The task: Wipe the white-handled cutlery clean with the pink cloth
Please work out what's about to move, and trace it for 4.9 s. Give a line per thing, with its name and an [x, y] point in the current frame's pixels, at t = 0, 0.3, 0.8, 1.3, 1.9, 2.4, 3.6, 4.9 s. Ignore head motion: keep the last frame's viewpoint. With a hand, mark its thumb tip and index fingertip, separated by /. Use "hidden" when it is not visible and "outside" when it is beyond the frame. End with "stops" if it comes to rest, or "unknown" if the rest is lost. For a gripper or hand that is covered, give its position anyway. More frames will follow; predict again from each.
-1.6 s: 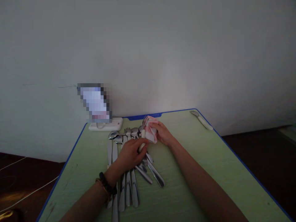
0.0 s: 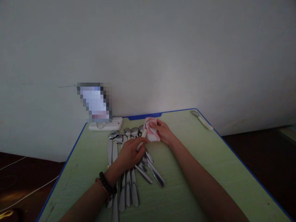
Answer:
right hand: [150, 123]/[150, 122] [150, 124]/[150, 123] [151, 123]/[148, 120] [149, 125]/[147, 122] [149, 124]/[146, 123] [148, 126]/[144, 128] [151, 121]/[148, 122] [149, 122]/[146, 124]

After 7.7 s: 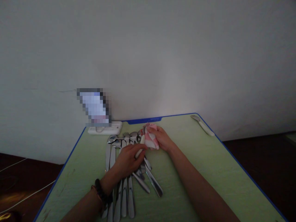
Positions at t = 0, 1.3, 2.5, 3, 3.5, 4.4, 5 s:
pink and white cloth: [151, 137] [151, 139] [152, 135] [150, 131] stops
right hand: [147, 128]/[144, 129] [147, 129]/[144, 131] [155, 122]/[150, 122] [151, 126]/[150, 126] [156, 120]/[150, 122] [154, 124]/[148, 125] [155, 121]/[148, 122]

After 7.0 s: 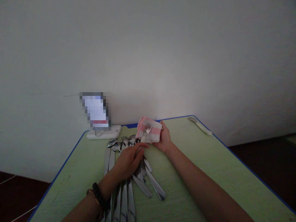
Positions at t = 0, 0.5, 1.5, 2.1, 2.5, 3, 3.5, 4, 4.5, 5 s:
white-handled fork: [143, 139] [143, 138] [140, 137] [137, 135] [137, 138] [139, 136] [140, 137] [141, 136] [141, 140] [141, 142]
left hand: [143, 149]/[147, 147] [142, 148]/[147, 144] [141, 145]/[138, 135] [137, 142]/[136, 134] [137, 142]/[132, 141] [136, 145]/[137, 142] [137, 146]/[141, 144] [138, 144]/[142, 134] [141, 147]/[143, 136] [142, 148]/[143, 137]
right hand: [160, 120]/[148, 121] [152, 124]/[146, 122] [150, 127]/[145, 128] [151, 126]/[144, 127] [154, 124]/[147, 125] [150, 126]/[145, 128] [149, 125]/[145, 128] [152, 123]/[147, 126] [148, 125]/[147, 128] [147, 125]/[147, 129]

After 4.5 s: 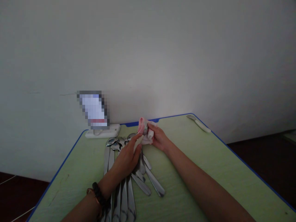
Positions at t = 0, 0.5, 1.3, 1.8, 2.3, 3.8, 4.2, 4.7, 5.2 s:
white-handled fork: [140, 139] [140, 140] [138, 136] [136, 131] [138, 134] [138, 140] [142, 135] [142, 133] [141, 137]
left hand: [140, 145]/[142, 135] [141, 146]/[142, 135] [136, 141]/[136, 132] [133, 139]/[135, 128] [137, 141]/[138, 130] [141, 145]/[143, 133] [143, 147]/[145, 135] stops
right hand: [147, 123]/[146, 126] [146, 123]/[146, 127] [160, 118]/[146, 121] [152, 123]/[147, 124] [154, 121]/[149, 122] [145, 127]/[145, 128] [150, 122]/[148, 122] [150, 126]/[148, 124] [143, 128]/[142, 126]

